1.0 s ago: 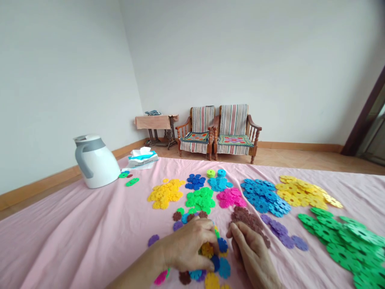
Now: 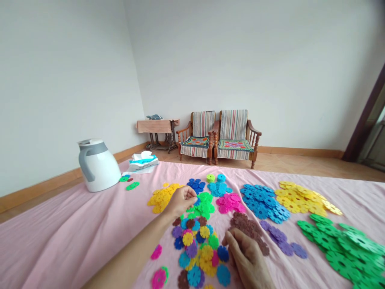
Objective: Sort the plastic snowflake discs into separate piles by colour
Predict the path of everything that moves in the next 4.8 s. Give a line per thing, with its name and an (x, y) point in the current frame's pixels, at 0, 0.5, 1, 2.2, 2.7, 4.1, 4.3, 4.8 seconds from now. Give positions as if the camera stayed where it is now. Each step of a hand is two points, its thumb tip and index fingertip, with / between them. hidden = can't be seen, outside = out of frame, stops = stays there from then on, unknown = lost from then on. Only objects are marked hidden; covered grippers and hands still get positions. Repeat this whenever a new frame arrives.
brown snowflake disc: (191, 223) (191, 223) (191, 223) (191, 223) (202, 231) (202, 230) (202, 230) hidden
left hand: (198, 201)/(194, 199) (193, 188)/(193, 186) (226, 270)/(229, 253) (192, 198)/(191, 197) (191, 234)/(198, 232) (192, 184)/(191, 182) (194, 195)/(195, 193) (200, 248)/(204, 242)
right hand: (226, 232)/(226, 251) (226, 230)/(227, 249) (243, 223)/(239, 247) (232, 226)/(231, 247) (228, 229)/(229, 248) (225, 231)/(227, 249) stops

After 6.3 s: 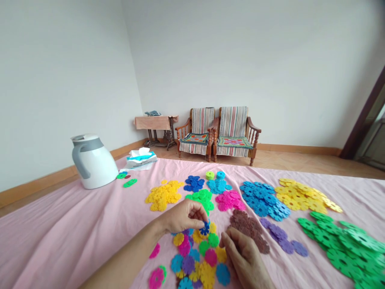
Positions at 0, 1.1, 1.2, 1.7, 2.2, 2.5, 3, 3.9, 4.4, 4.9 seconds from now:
brown snowflake disc: hidden (201, 224) (201, 225) (199, 241) (208, 241) (216, 242) hidden hidden hidden hidden
brown snowflake disc: (202, 219) (202, 219) (202, 219) (202, 219) (202, 219) (202, 219) (202, 219) (211, 230) hidden hidden
left hand: (206, 227)/(207, 222) (197, 222)/(209, 226) (196, 225)/(207, 230) (197, 253)/(203, 240) (206, 241)/(207, 238) (213, 244)/(212, 240) (195, 219)/(200, 214) (208, 226)/(212, 230) (203, 220)/(207, 224) (180, 216)/(190, 218)
right hand: (222, 233)/(226, 252) (222, 235)/(226, 254) (221, 235)/(226, 254) (220, 237)/(228, 256) (218, 238)/(224, 256) (215, 243)/(217, 256) (238, 224)/(237, 226) (227, 241)/(224, 240) (236, 229)/(239, 239) (247, 222)/(248, 226)

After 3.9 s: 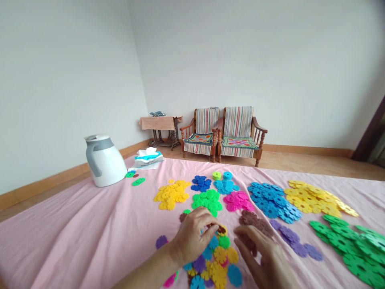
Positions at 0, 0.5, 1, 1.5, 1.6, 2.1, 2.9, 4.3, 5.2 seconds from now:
green snowflake disc: (187, 212) hidden hidden hidden (196, 214) hidden hidden hidden hidden
left hand: (218, 225)/(221, 230) (213, 219)/(216, 223) (188, 215)/(198, 217) (186, 217)/(193, 221) (189, 217)/(198, 219) (189, 220)/(197, 224) (186, 211)/(195, 211) (201, 225)/(206, 223) (203, 232)/(204, 231)
right hand: (237, 241)/(234, 239) (247, 229)/(249, 239) (257, 223)/(257, 227) (254, 227)/(252, 232) (253, 227)/(251, 232) (252, 228)/(250, 232) (245, 241)/(242, 251) (242, 242)/(243, 254) (241, 243)/(243, 257)

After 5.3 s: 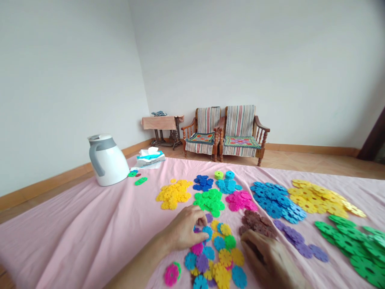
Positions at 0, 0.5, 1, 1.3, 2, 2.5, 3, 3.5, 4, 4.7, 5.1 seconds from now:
light blue snowflake disc: (208, 233) (208, 237) (208, 240) (208, 240) (205, 222) (206, 221) (204, 217) (207, 218) (218, 195) hidden hidden
left hand: (205, 237)/(206, 230) (208, 246)/(208, 233) (212, 257)/(211, 237) (209, 251)/(211, 239) (206, 226)/(208, 232) (211, 222)/(216, 223) (208, 215)/(211, 223) (211, 214)/(215, 218) (217, 195)/(221, 192) (220, 194)/(222, 194) (216, 252)/(229, 243)

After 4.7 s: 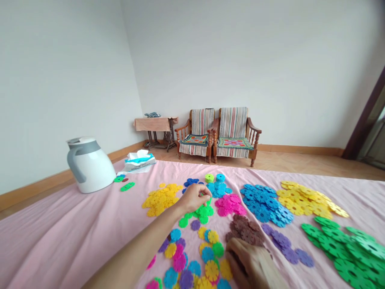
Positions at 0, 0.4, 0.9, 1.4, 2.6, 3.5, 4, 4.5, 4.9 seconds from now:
left hand: (209, 199)/(211, 199) (201, 264)/(215, 253) (203, 238)/(210, 246) outside outside/(229, 288) unknown
right hand: (228, 252)/(230, 264) (229, 251)/(233, 267) (229, 252)/(233, 269) (236, 244)/(232, 252) (233, 244)/(233, 256) (233, 244)/(233, 257) (233, 244)/(232, 255) (225, 266)/(219, 269) (211, 272)/(206, 269)

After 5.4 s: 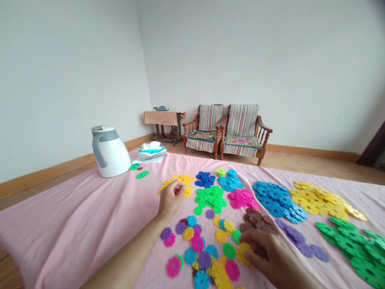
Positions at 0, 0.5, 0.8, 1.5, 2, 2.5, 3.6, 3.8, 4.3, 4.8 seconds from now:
yellow snowflake disc: (244, 251) (240, 242) (240, 234) (239, 228) (237, 230) (176, 179) hidden hidden hidden hidden
yellow snowflake disc: (217, 221) (217, 221) (217, 221) (217, 221) (217, 221) (217, 221) (217, 217) (202, 197) hidden hidden
left hand: (185, 188)/(186, 190) (205, 206)/(208, 206) (231, 239)/(236, 227) (228, 232)/(237, 229) (234, 233)/(234, 233) (174, 182)/(174, 182) (218, 217)/(219, 223) (198, 194)/(200, 199) (188, 186)/(189, 187) (224, 247)/(227, 238)
right hand: (248, 251)/(241, 247) (245, 245)/(240, 242) (244, 235)/(240, 237) (241, 232)/(239, 231) (239, 235)/(238, 238) (247, 231)/(241, 230) (248, 232)/(243, 237) stops

